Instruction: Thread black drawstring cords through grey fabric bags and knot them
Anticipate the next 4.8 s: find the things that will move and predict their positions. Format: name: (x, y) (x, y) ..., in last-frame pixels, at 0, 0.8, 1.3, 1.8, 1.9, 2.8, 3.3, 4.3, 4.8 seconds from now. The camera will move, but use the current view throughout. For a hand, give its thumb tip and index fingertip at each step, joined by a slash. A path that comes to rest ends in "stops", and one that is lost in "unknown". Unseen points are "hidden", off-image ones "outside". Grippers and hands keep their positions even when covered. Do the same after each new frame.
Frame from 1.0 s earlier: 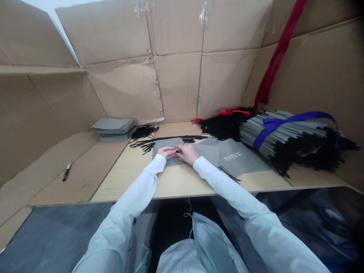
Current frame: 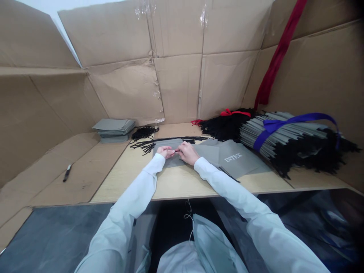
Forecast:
grey fabric drawstring bag: (200, 156) (190, 147) (177, 144) (171, 142) (172, 142) (188, 166) (186, 170) (185, 166) (188, 164)
black drawstring cord: (176, 151) (171, 149) (161, 142) (193, 141) (193, 141) (179, 134) (172, 144) (174, 148) (174, 146)
left hand: (175, 152)/(171, 149) (175, 150)/(172, 146) (162, 142)/(160, 141) (155, 142)/(153, 141) (155, 142)/(153, 141) (184, 148)/(184, 140) (177, 151)/(175, 150) (172, 151)/(171, 149) (173, 144)/(174, 146)
right hand: (178, 153)/(177, 151) (184, 155)/(187, 153) (191, 147)/(193, 146) (200, 142)/(199, 141) (202, 141)/(200, 140) (178, 131)/(178, 130) (171, 141)/(170, 141) (176, 148)/(175, 148) (178, 147)/(176, 147)

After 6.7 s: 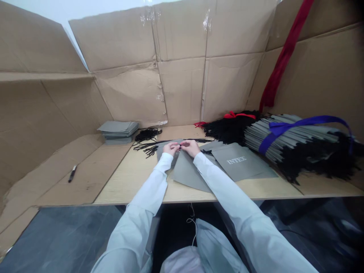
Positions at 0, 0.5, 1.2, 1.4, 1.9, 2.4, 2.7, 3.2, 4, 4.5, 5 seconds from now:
left hand: (180, 146)/(178, 144) (180, 147)/(179, 146) (180, 149)/(180, 150) (179, 150)/(179, 151) (175, 145)/(175, 146) (177, 149)/(177, 149) (178, 150)/(178, 150) (179, 142)/(178, 151) (176, 140)/(175, 150) stops
right hand: (181, 147)/(180, 145) (181, 147)/(181, 146) (181, 150)/(180, 147) (181, 151)/(179, 148) (182, 149)/(183, 150) (178, 152)/(177, 147) (180, 151)/(181, 150) (179, 150)/(180, 147) (178, 147)/(177, 148) (178, 146)/(178, 149) (176, 149)/(178, 152)

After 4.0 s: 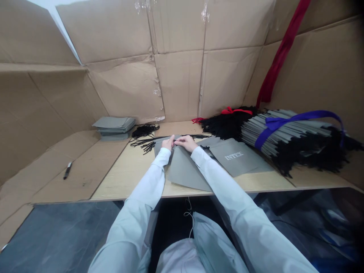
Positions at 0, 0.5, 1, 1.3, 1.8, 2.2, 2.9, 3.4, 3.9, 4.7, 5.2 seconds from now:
black drawstring cord: (175, 142) (175, 142) (173, 143) (172, 142) (174, 143) (173, 142) (180, 148) (179, 148) (178, 148) (175, 142) (171, 142)
left hand: (174, 135)/(172, 145) (175, 136)/(181, 138) (173, 136)/(177, 139) (172, 136)/(175, 139) (173, 136)/(178, 139) (177, 145)/(179, 140) (182, 152)/(182, 148) (182, 150)/(180, 147) (181, 151)/(179, 148) (175, 138)/(174, 139) (172, 137)/(171, 139)
right hand: (175, 143)/(174, 144) (176, 142)/(176, 144) (173, 144)/(176, 148) (173, 145)/(175, 149) (174, 147)/(175, 149) (174, 146)/(177, 148) (180, 152)/(182, 151) (180, 150)/(183, 150) (181, 151)/(183, 149) (174, 144)/(176, 148) (171, 146)/(173, 149)

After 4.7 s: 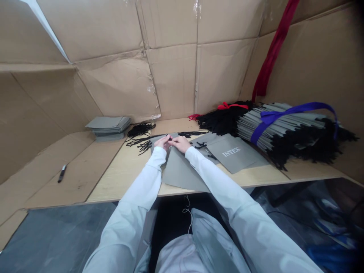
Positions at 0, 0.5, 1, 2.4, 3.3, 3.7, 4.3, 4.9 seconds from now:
grey fabric drawstring bag: (183, 169) (183, 171) (181, 170) (185, 172) (188, 164) (181, 171) stops
left hand: (170, 136)/(169, 137) (167, 135)/(166, 137) (169, 137)/(168, 139) (171, 153)/(172, 146) (172, 141)/(171, 139) stops
right hand: (169, 142)/(172, 147) (166, 144)/(168, 148) (167, 144)/(171, 143) (171, 150)/(173, 152) (173, 137)/(176, 140) (172, 142)/(173, 144) (171, 146)/(171, 144) (169, 148)/(172, 148)

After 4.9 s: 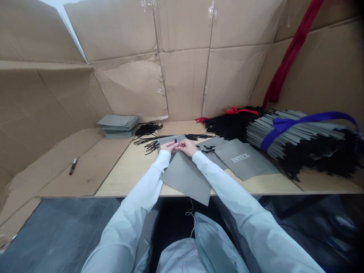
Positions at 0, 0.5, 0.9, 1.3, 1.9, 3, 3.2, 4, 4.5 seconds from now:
black drawstring cord: (176, 141) (177, 140) (175, 141) (175, 142) (179, 143) (177, 148) stops
left hand: (179, 143)/(176, 142) (179, 141)/(177, 140) (178, 141)/(176, 140) (176, 139)/(174, 139) (181, 145)/(178, 141) (179, 151)/(179, 147) (178, 152)/(178, 150) (180, 150)/(180, 148) (180, 150)/(181, 148)

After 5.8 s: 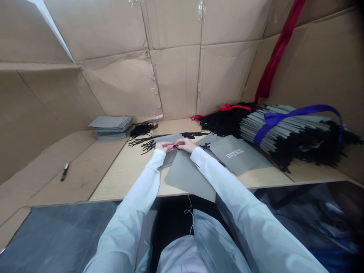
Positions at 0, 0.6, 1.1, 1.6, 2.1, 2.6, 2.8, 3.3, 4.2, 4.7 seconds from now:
left hand: (175, 146)/(173, 144) (174, 143)/(173, 141) (172, 142)/(171, 140) (171, 139)/(168, 138) (171, 136)/(169, 146) (166, 132)/(165, 144) (169, 135)/(166, 145) (171, 138)/(171, 145) (169, 138)/(170, 142) (173, 145)/(174, 139)

